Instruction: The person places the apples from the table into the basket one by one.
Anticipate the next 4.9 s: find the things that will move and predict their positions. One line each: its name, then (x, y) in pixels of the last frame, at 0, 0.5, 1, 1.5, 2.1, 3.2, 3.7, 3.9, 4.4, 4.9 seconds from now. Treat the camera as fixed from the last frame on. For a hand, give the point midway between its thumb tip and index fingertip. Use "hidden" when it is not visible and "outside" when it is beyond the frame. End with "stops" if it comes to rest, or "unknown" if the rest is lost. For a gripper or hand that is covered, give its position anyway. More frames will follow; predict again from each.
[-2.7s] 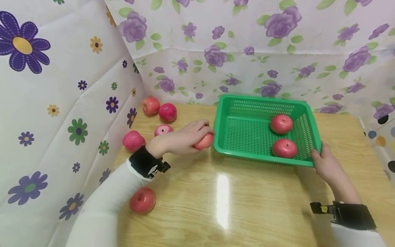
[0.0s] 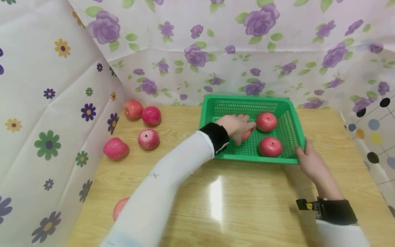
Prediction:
red-orange apple: (243, 132) (245, 131) (250, 134) (255, 135) stops
left hand: (242, 134) (242, 134) (248, 135) (254, 137) (257, 136) (258, 133) (259, 131) (260, 131) (259, 125) (254, 125)

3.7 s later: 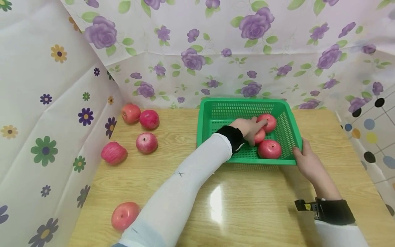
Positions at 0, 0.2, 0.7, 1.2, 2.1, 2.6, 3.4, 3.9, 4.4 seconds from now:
left hand: (256, 133) (257, 132) (257, 127) (252, 127) (189, 137) (150, 149) (132, 176) (133, 197) (133, 206)

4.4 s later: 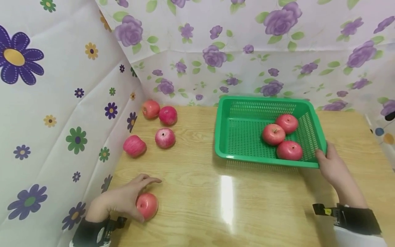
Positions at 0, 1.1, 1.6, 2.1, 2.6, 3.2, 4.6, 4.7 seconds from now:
red apple: (146, 206) (151, 189) (155, 185) (158, 172) (165, 167) (190, 160) (248, 142) (251, 141)
left hand: (152, 199) (157, 189) (161, 183) (162, 168) (171, 164) (194, 159) (251, 145) (254, 144)

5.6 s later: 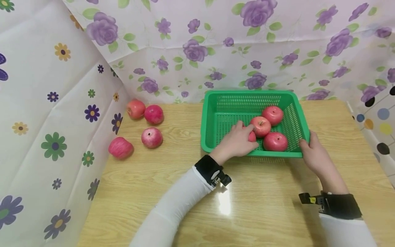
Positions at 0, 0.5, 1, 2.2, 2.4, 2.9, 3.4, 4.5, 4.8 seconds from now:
left hand: (252, 137) (253, 140) (256, 143) (256, 144) (256, 143) (255, 139) (246, 131) (165, 127) (158, 128)

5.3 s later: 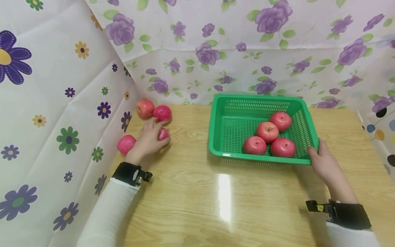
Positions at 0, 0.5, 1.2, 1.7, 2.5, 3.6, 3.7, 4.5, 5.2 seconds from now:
pink apple with pale top: (160, 135) (161, 135) (162, 136) (162, 136) (165, 134) (187, 120) (194, 118) (232, 112) (247, 110)
left hand: (167, 130) (167, 132) (167, 137) (167, 136) (169, 133) (191, 118) (198, 116) (235, 114) (248, 113)

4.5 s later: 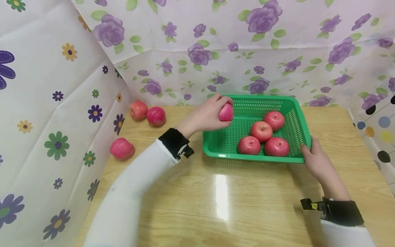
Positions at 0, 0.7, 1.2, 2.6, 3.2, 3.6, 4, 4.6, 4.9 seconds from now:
pink apple with pale top: (225, 113) (240, 110) (243, 113) (248, 123) stops
left hand: (228, 115) (241, 113) (243, 114) (248, 118) stops

